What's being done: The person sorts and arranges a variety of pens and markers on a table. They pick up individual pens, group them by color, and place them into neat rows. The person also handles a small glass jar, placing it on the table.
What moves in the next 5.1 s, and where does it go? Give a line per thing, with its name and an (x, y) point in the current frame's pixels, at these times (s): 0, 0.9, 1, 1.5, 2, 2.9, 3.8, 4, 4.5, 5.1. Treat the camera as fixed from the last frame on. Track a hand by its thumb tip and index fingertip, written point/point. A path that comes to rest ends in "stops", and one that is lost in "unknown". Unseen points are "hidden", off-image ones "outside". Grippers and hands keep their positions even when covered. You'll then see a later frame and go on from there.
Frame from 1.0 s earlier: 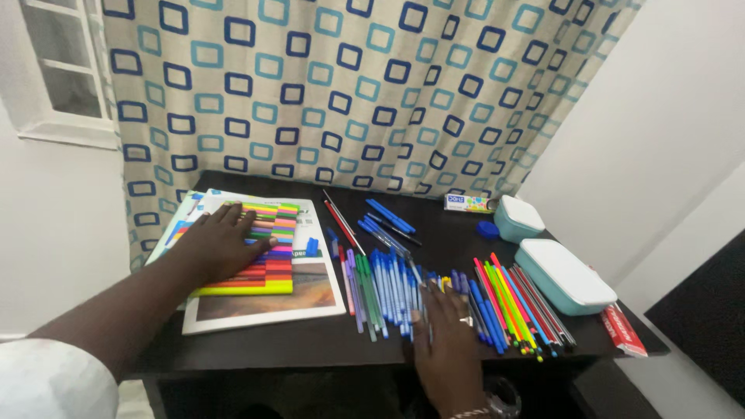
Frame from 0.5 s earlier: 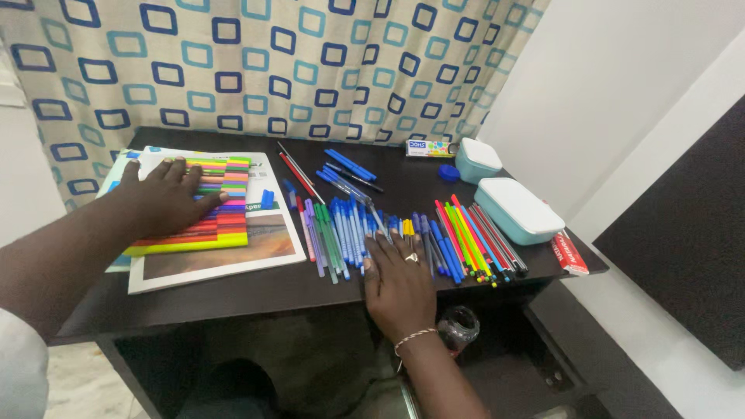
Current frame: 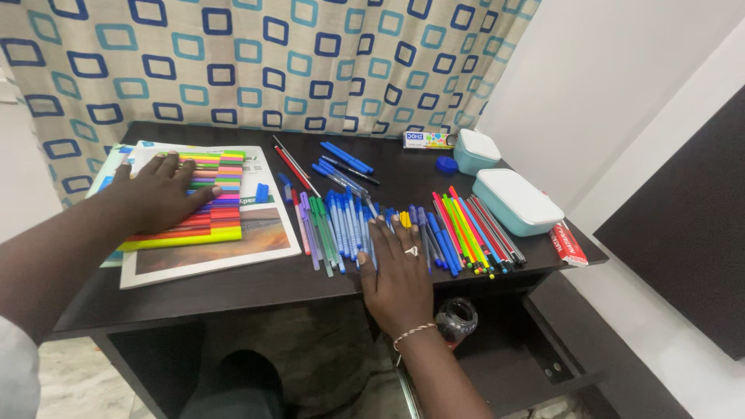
clear plastic bottle with red label: (455, 322) (449, 340) (450, 337) (458, 330) (401, 319) (358, 345) (373, 351) (341, 317) (340, 162) (279, 149)
blue capped ballpoint pen: (372, 213) (372, 213) (372, 213) (372, 213) (372, 213) (372, 213) (413, 251) (402, 233) (411, 144) (406, 134)
left hand: (217, 192)/(192, 164) (396, 217)/(398, 205) (434, 280)/(431, 274) (418, 339)/(418, 333) (406, 347)/(401, 284) (371, 363)/(348, 332) (390, 360)/(384, 307) (386, 300)/(370, 244) (356, 196)/(355, 120) (337, 169)/(339, 109)
right hand: (364, 254)/(374, 223) (440, 354)/(468, 346) (454, 343)/(497, 341) (446, 328)/(481, 308) (399, 341)/(420, 284) (381, 307)/(372, 287) (450, 278)/(453, 260) (427, 278)/(414, 244) (401, 186)/(396, 174) (356, 135)/(356, 137)

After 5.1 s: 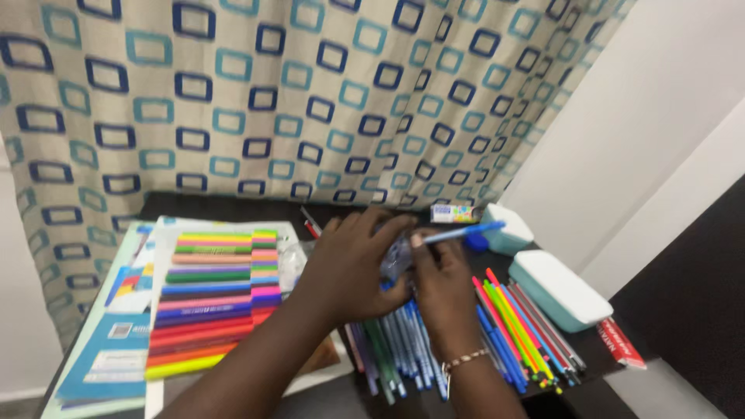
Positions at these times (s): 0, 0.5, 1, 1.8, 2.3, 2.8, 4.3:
clear plastic bottle with red label: (343, 262) (333, 255) (330, 246) (328, 247) stops
blue capped ballpoint pen: (459, 233) (427, 228) (406, 241) hidden hidden hidden hidden
bunch of blue ballpoint pens: (443, 356) (443, 356) (443, 356) (443, 356) (432, 345) (439, 346) (413, 218)
left hand: (401, 282)/(407, 219) (392, 263)/(390, 214) (393, 262)/(387, 211) (388, 260)/(388, 217) (389, 260)/(389, 220) (386, 267)/(388, 223) (386, 250)/(373, 203)
right hand: (417, 242)/(412, 239) (402, 229)/(399, 221) (399, 231)/(396, 228) (420, 299)/(430, 303) (405, 306)/(431, 302) (401, 297)/(428, 304) (439, 195)/(430, 205)

